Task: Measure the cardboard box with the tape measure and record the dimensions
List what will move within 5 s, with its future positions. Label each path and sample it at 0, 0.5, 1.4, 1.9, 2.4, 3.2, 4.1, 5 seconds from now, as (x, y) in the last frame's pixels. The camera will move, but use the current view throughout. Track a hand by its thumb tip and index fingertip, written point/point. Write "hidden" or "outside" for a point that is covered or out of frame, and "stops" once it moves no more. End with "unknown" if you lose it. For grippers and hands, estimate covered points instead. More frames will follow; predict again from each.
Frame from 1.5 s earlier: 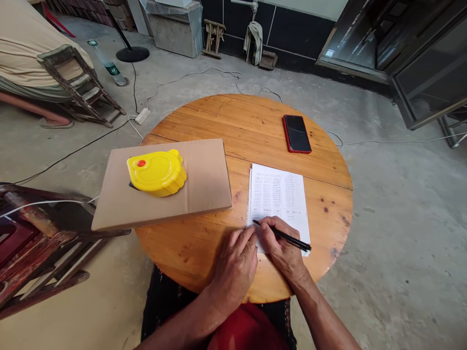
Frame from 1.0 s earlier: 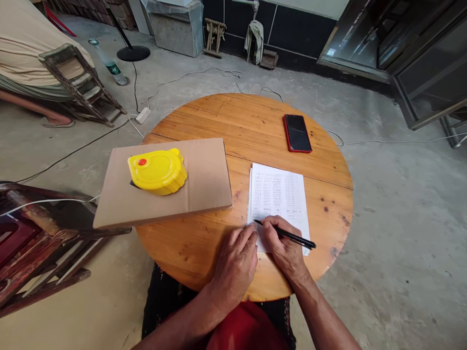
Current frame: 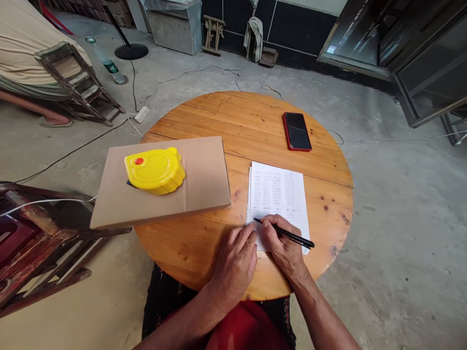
black pen: (285, 232) (289, 232) (285, 232) (287, 233) (290, 232) (293, 233) (290, 232) (305, 230)
right hand: (266, 222)/(260, 227) (269, 221)/(264, 225) (267, 221)/(263, 224) (268, 222)/(263, 226) (270, 221)/(265, 225) (271, 222)/(267, 225) (271, 221)/(266, 224) (283, 215)/(278, 217)

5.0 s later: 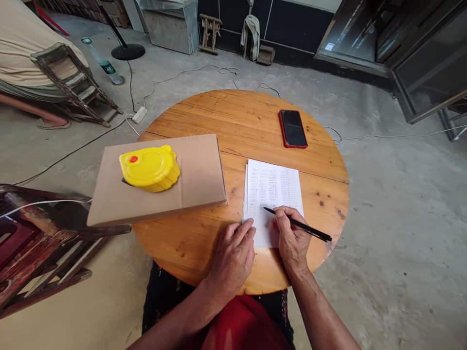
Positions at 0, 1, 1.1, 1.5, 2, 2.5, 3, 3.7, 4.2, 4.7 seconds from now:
black pen: (298, 224) (276, 223) stops
yellow tape measure: (150, 168) (150, 168) (150, 168) (150, 168) (146, 166) (245, 157) (257, 214) (267, 307) outside outside
brown cardboard box: (160, 180) (160, 180) (160, 180) (160, 180) (160, 180) (164, 181) (169, 198) (165, 206) stops
left hand: (247, 240)/(259, 229) (246, 245)/(253, 238) (246, 242)/(254, 235) (247, 252)/(255, 241) (207, 276)/(219, 269) (76, 211)/(97, 192) (103, 234)/(104, 202) (185, 321)/(190, 290) (217, 346)/(201, 348) (172, 324)/(166, 329)
right hand: (278, 210)/(273, 213) (290, 244)/(283, 229) (289, 243)/(283, 229) (287, 236)/(283, 221) (139, 190)/(137, 143) (242, 153)/(236, 142) (272, 219)/(249, 190) outside/(247, 282) outside/(225, 324) outside

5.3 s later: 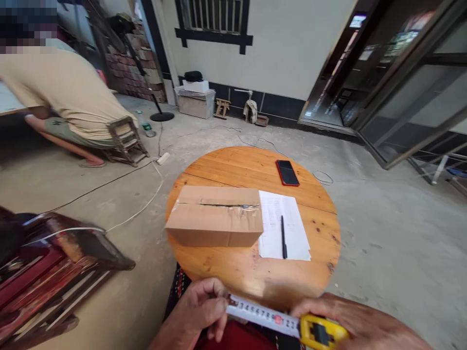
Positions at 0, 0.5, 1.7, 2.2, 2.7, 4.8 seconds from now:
yellow tape measure: (323, 333) (294, 212) (295, 198) (301, 226) (277, 298) (277, 216)
brown cardboard box: (216, 216) (216, 216) (219, 215) (216, 215) (215, 215) (212, 225)
left hand: (226, 298)/(219, 310) (224, 254)/(227, 231) (221, 235)/(228, 228) (221, 232)/(229, 225) (212, 230)/(219, 222) (175, 224)/(169, 210)
right hand: outside/(297, 333) (276, 209)/(263, 208) (288, 201)/(273, 202) (294, 219)/(273, 216) (273, 288)/(259, 293) (295, 206)/(285, 198)

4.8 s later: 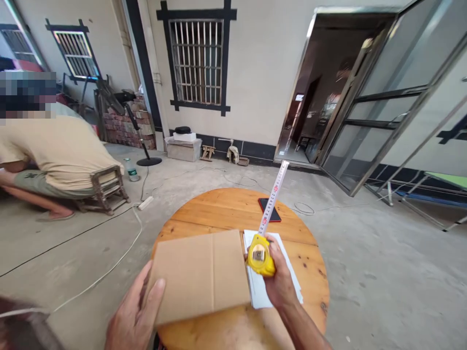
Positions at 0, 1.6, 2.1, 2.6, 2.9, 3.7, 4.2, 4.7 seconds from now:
yellow tape measure: (260, 256) outside outside outside outside (244, 349) (200, 252) (201, 238)
brown cardboard box: (198, 276) (205, 263) (207, 260) (208, 259) (205, 260) (204, 261) (204, 261) (200, 256)
left hand: (159, 282)/(153, 266) (179, 287)/(169, 266) (181, 285)/(171, 263) (180, 285)/(170, 263) (177, 285)/(159, 262) (201, 313)/(207, 297) (169, 306)/(160, 285) (178, 285)/(170, 274)
right hand: (269, 244)/(263, 237) (247, 317)/(230, 328) unknown

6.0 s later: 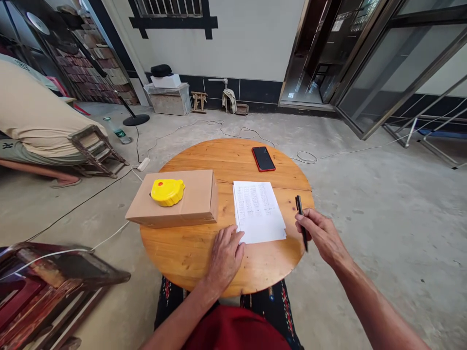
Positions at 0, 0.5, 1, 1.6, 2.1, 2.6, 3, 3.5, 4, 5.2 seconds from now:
black pen: (302, 223) (286, 223) (288, 219) (288, 218) (296, 220) (271, 209) (272, 220) (267, 219) stops
right hand: (295, 216)/(302, 226) (283, 223)/(288, 232) (287, 219)/(291, 227) (284, 220)/(287, 228) (291, 214)/(293, 218) (268, 209)/(264, 210) (256, 216)/(254, 216) (252, 216)/(251, 221) stops

